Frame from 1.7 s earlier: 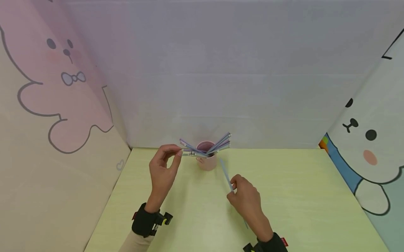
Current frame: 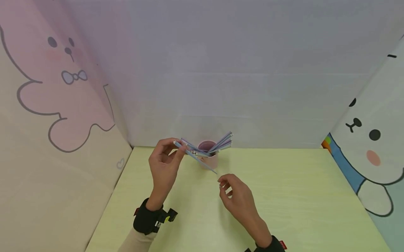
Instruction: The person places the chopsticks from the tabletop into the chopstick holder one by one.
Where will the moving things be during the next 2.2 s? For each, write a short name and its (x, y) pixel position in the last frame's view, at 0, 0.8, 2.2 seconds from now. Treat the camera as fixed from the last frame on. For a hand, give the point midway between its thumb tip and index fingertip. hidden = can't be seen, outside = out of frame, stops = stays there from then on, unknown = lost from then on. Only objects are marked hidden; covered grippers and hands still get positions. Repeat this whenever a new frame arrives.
light blue chopstick: (196, 158) (190, 145) hidden
left hand: (182, 146) (177, 138) (186, 147)
right hand: (219, 186) (226, 190) (228, 190)

